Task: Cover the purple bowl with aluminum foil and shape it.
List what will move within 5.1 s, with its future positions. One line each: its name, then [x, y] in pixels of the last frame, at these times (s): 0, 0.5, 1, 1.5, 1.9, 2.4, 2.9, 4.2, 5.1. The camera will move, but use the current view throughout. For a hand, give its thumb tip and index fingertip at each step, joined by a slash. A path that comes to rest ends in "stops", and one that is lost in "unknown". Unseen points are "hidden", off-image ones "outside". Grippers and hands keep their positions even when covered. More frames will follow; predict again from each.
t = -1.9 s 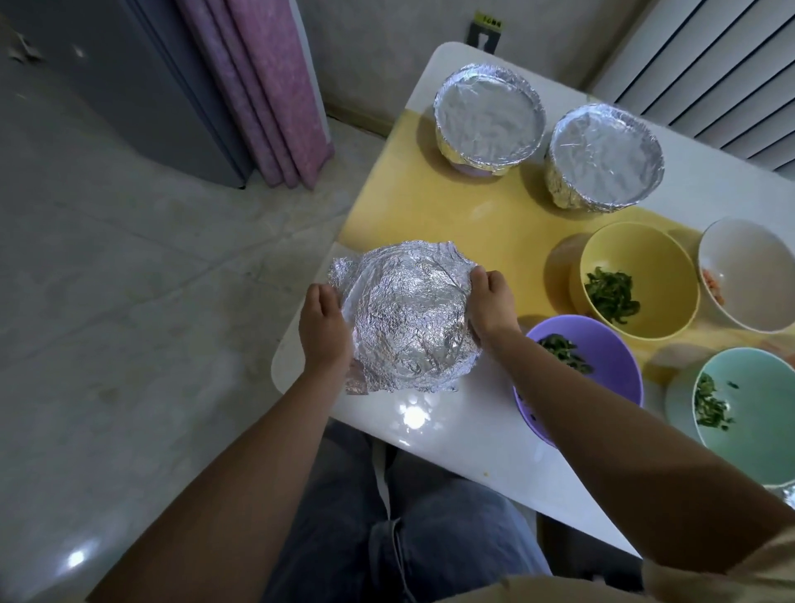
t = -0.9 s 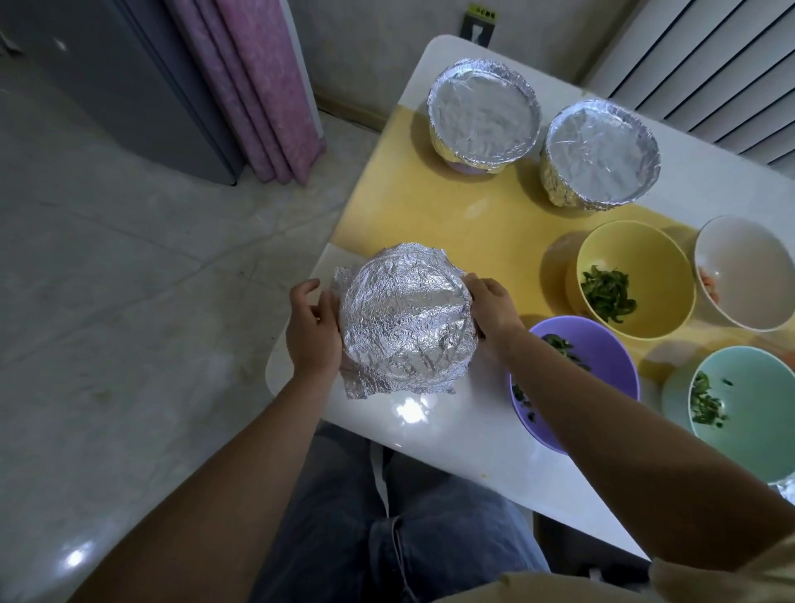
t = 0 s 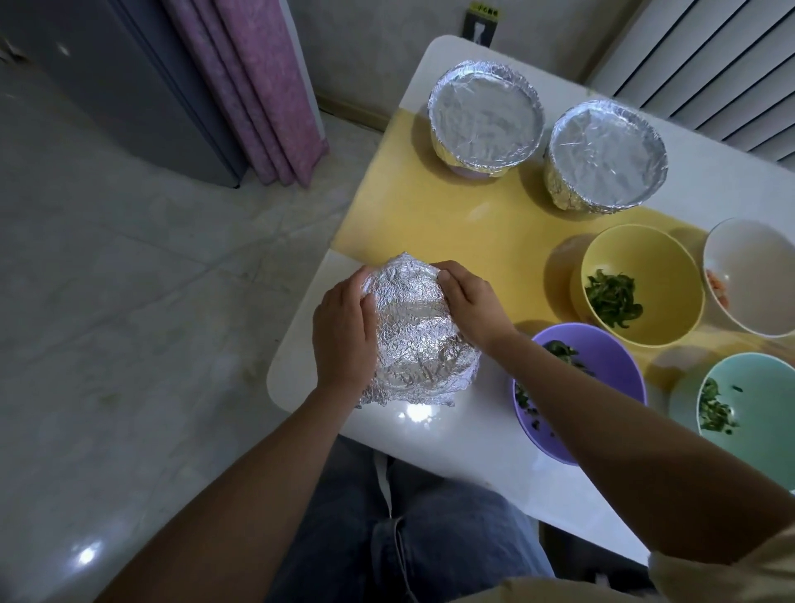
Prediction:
aluminum foil-covered bowl: [411, 327] [427, 310] [424, 318] [420, 314] [420, 314] [424, 316] [430, 326] [427, 305] [429, 312]
left hand: [366, 293]/[369, 270] [382, 281]/[357, 259] [400, 297]/[370, 264] [360, 290]/[377, 285] [347, 283]/[354, 276] [379, 287]/[372, 263] [377, 286]/[367, 264] [366, 306]/[353, 283] [374, 275]/[376, 289]
right hand: [441, 272]/[428, 272] [492, 299]/[485, 292] [454, 271]/[456, 242] [467, 262]/[454, 253] [465, 261]/[452, 281] [464, 262]/[453, 248] [479, 275]/[493, 295] [485, 268]/[470, 262] [445, 252]/[442, 251]

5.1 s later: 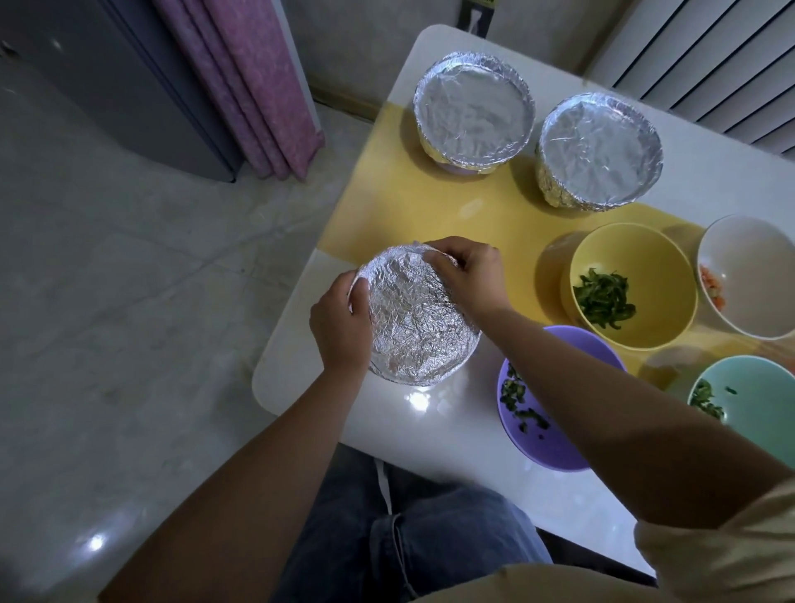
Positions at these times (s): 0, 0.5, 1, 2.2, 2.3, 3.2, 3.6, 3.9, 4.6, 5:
left hand: [357, 277]/[360, 291] [370, 261]/[370, 254] [369, 259]/[371, 259] [324, 296]/[327, 295] [321, 308]/[325, 317] [355, 325]/[340, 343] [348, 312]/[345, 341] [343, 310]/[343, 337] [329, 322]/[339, 359] [355, 325]/[353, 343]
right hand: [430, 253]/[427, 252] [419, 248]/[417, 245] [417, 249]/[414, 246] [370, 369]/[381, 354] [365, 396]/[384, 370] [381, 369]/[385, 379] [381, 365]/[385, 376] [380, 364]/[385, 375] [367, 375]/[385, 354] [395, 373]/[396, 383]

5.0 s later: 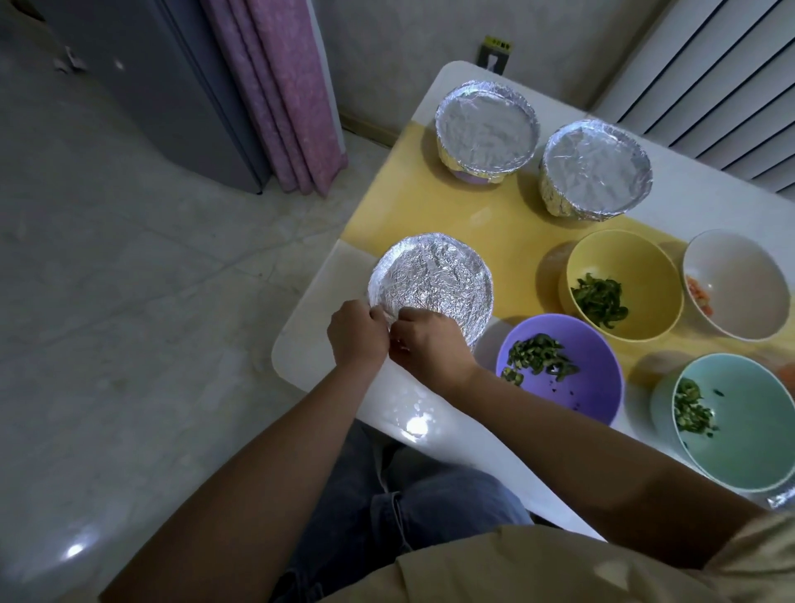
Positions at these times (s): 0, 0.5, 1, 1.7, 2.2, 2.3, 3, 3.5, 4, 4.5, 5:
left hand: [371, 302]/[367, 321] [383, 302]/[379, 324] [378, 288]/[371, 320] [380, 308]/[376, 320] [376, 294]/[365, 328] [378, 310]/[369, 332] [359, 299]/[353, 309] [374, 295]/[357, 324] [383, 316]/[378, 333] stops
right hand: [404, 345]/[405, 352] [395, 338]/[398, 342] [402, 341]/[409, 344] [389, 345]/[395, 328] [405, 332]/[405, 343] [403, 328]/[403, 342] [399, 357]/[407, 333] [405, 330]/[411, 345] [400, 330]/[400, 344] [405, 351]/[415, 342] [402, 336]/[404, 345]

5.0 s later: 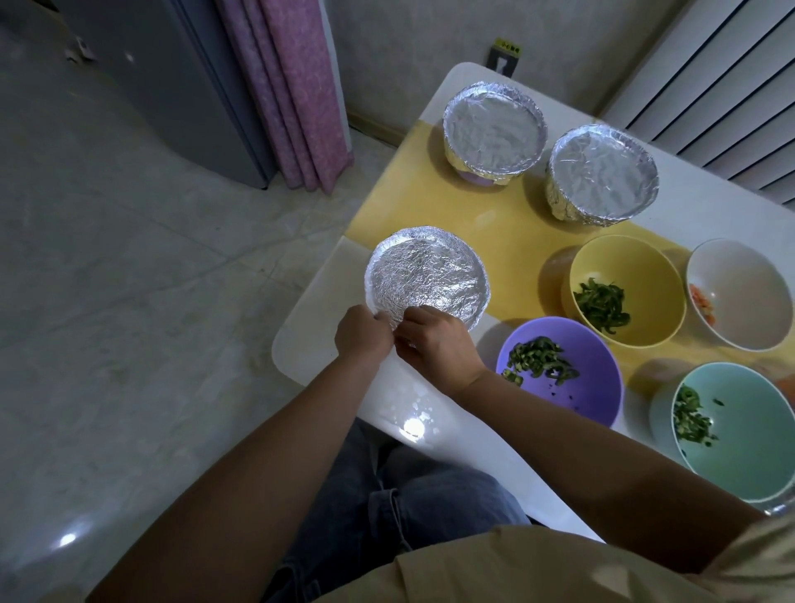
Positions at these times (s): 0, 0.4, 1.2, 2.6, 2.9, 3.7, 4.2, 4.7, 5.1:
left hand: [378, 315]/[377, 329] [386, 328]/[392, 335] [392, 332]/[393, 341] [382, 312]/[381, 335] [380, 316]/[384, 338] [379, 314]/[373, 337] [377, 321]/[380, 333] [378, 326]/[388, 342] [365, 310]/[378, 339]

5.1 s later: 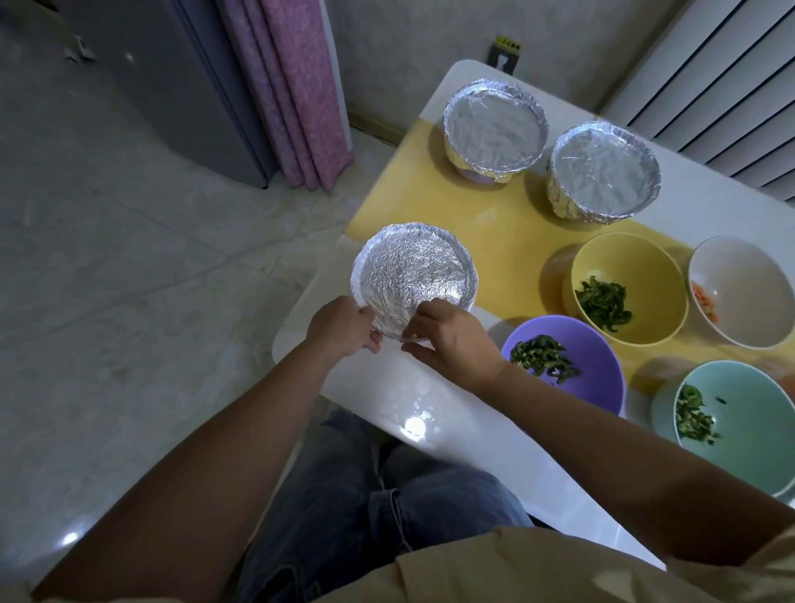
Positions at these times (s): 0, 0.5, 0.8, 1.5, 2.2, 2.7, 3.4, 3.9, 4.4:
aluminum foil-covered bowl: [414, 279] [414, 277] [414, 276] [405, 274] stops
left hand: [365, 308]/[379, 337] [375, 314]/[379, 331] [388, 335]/[384, 340] [377, 310]/[379, 339] [360, 312]/[372, 334] [378, 318]/[378, 345] [381, 316]/[388, 333] [370, 313]/[375, 322] [377, 317]/[388, 337]
right hand: [407, 342]/[414, 339] [400, 331]/[409, 342] [394, 332]/[400, 339] [398, 324]/[405, 334] [392, 344]/[400, 329] [399, 327]/[398, 336] [393, 331]/[395, 338] [401, 339]/[409, 335] [397, 323]/[404, 337]

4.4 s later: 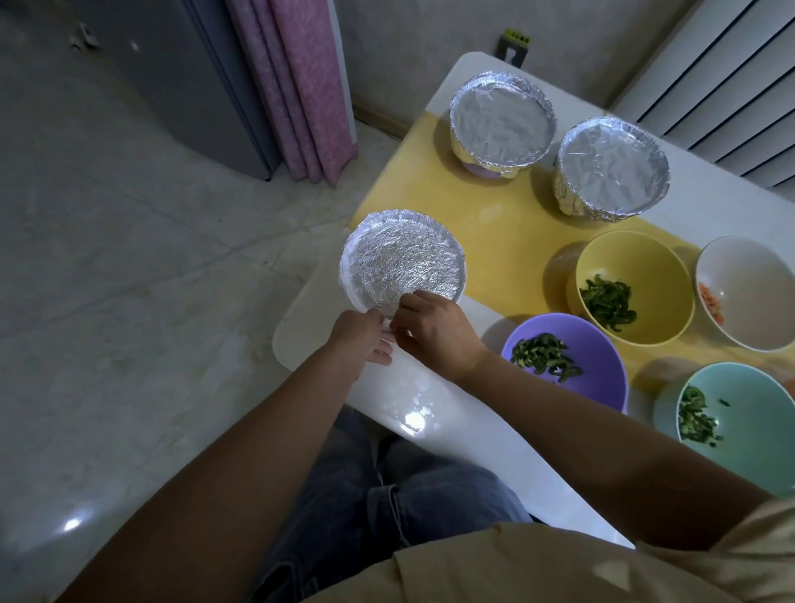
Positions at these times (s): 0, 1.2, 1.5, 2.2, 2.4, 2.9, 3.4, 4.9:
left hand: [378, 312]/[389, 332] [377, 315]/[383, 333] [378, 317]/[386, 332] [364, 311]/[366, 324] [387, 310]/[384, 337] [378, 321]/[383, 332] [379, 317]/[386, 328] [345, 264]/[357, 276]
right hand: [398, 318]/[405, 332] [396, 318]/[399, 331] [394, 318]/[399, 332] [404, 330]/[406, 335] [397, 323]/[401, 333] [389, 325]/[395, 334] [400, 317]/[403, 330] [449, 236]/[435, 229]

